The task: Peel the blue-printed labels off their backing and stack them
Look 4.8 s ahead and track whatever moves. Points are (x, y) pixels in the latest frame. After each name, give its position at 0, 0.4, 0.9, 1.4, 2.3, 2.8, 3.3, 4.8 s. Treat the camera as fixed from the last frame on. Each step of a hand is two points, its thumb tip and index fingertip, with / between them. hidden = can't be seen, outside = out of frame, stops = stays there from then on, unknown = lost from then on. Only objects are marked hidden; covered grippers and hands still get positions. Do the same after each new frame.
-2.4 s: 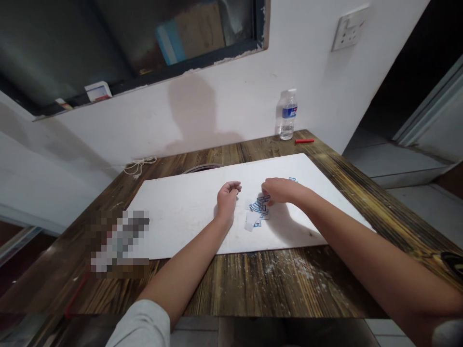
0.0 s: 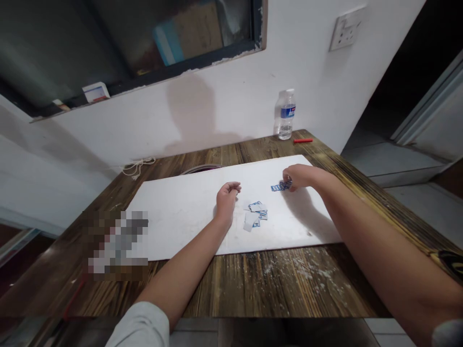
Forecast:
blue-printed label: hidden hidden hidden (264, 193) (274, 186) (276, 189) (274, 191) hidden
right hand: (293, 191)/(285, 182) (289, 186)/(285, 182) (284, 180)/(281, 179) (270, 189)/(268, 192) (277, 191)/(272, 183) (282, 193)/(280, 189) (280, 191)/(276, 188) (259, 222)/(251, 228)

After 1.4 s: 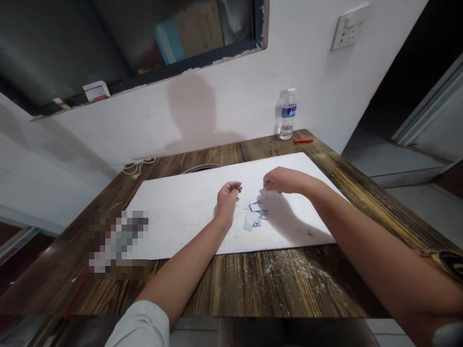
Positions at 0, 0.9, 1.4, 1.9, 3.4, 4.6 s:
pile of blue-printed labels and backings: (255, 214) (255, 214) (255, 214) (255, 214) (251, 216) (253, 200)
blue-printed label: (264, 193) (275, 186) (276, 189) (275, 191) hidden hidden
left hand: (238, 192)/(240, 185) (238, 193)/(241, 185) (238, 193)/(241, 185) (239, 193)/(241, 185) (238, 193)/(242, 184) (244, 195)/(253, 184)
right hand: (271, 189)/(269, 191) (277, 191)/(272, 183) (282, 192)/(281, 189) (280, 191)/(276, 187) (259, 222)/(252, 227) (261, 222)/(250, 226)

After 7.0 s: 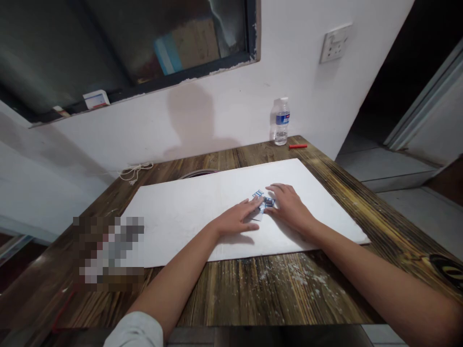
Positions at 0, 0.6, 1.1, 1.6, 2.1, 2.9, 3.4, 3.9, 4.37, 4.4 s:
pile of blue-printed labels and backings: (262, 203) (246, 207) (255, 202) (246, 204) (256, 198) (251, 200) (254, 202) (252, 214) (259, 209) (258, 211)
left hand: (261, 232)/(266, 199) (240, 198)/(244, 191) (259, 236)/(269, 206) (237, 196)/(239, 187) (249, 203)/(259, 189) (234, 189)/(237, 187) (256, 213)/(258, 196) (250, 206)/(255, 203) (255, 217)/(260, 203) (253, 211)/(256, 198)
right hand: (266, 207)/(265, 188) (254, 235)/(240, 221) (265, 209)/(258, 202) (257, 225)/(245, 210) (269, 203)/(265, 201) (246, 241)/(236, 220) (260, 213)/(254, 202) (262, 210)/(255, 204) (275, 196)/(271, 192) (273, 198)/(269, 193)

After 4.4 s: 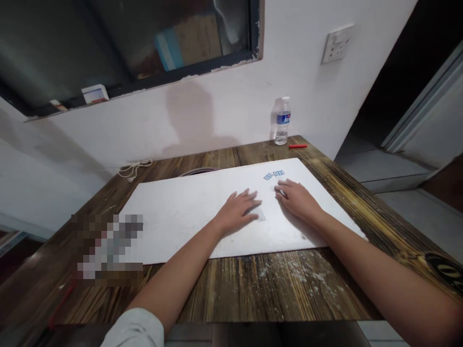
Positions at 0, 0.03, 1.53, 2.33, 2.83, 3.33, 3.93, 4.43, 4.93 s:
pile of blue-printed labels and backings: (259, 207) (258, 209) (256, 196) (255, 198) (256, 196) stops
left hand: (255, 215)/(260, 201) (253, 209)/(257, 196) (243, 201)/(241, 191) (253, 207)/(259, 207) (251, 208)/(257, 208) (247, 205)/(253, 200) (246, 202)/(248, 198) (244, 199)/(245, 200) (255, 214)/(257, 199)
right hand: (275, 195)/(271, 190) (273, 196)/(269, 192) (271, 193)/(263, 185) (260, 197)/(254, 194) (259, 186)/(261, 190) (255, 188)/(251, 188) (263, 185)/(260, 189) (264, 185)/(262, 190) (259, 191)/(257, 187)

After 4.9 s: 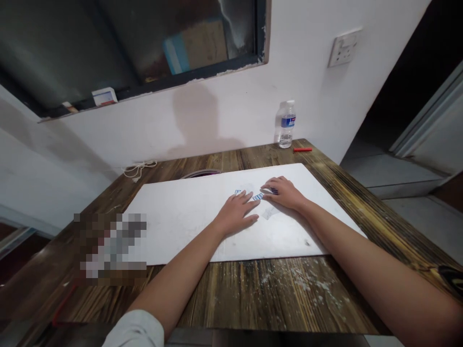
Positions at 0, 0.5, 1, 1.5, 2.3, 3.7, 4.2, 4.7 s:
pile of blue-printed labels and backings: (257, 198) (257, 195) (255, 196) (256, 199) (256, 201) (247, 203) stops
left hand: (258, 218)/(261, 202) (247, 204)/(247, 195) (248, 201)/(249, 202) (254, 211)/(256, 211) (250, 205)/(249, 192) (251, 205)/(246, 192) (248, 202)/(238, 189) (246, 201)/(239, 190)
right hand: (263, 195)/(261, 190) (268, 184)/(270, 193) (275, 179)/(272, 184) (270, 183)/(270, 186) (262, 190)/(257, 189) (253, 206)/(246, 194) (250, 210)/(242, 193) (249, 208)/(241, 192)

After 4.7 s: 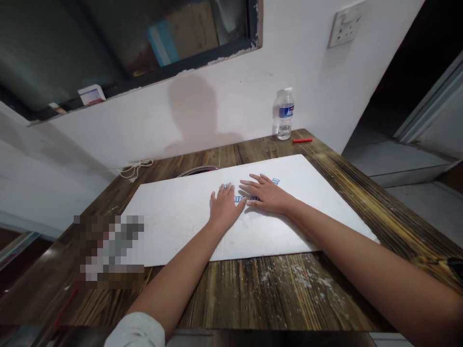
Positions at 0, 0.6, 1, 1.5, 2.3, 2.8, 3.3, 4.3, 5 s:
left hand: (244, 198)/(237, 186) (249, 202)/(250, 191) (244, 195)/(239, 186) (248, 200)/(243, 188) (237, 195)/(241, 190) (234, 191)/(239, 186) (222, 183)/(229, 182) (224, 184)/(230, 184) (233, 201)/(239, 191)
right hand: (246, 205)/(239, 188) (248, 195)/(244, 186) (251, 189)/(250, 182) (256, 185)/(255, 181) (250, 196)/(248, 180) (248, 201)/(244, 201) (241, 222)/(235, 220) (240, 216)/(236, 215) (246, 197)/(243, 191)

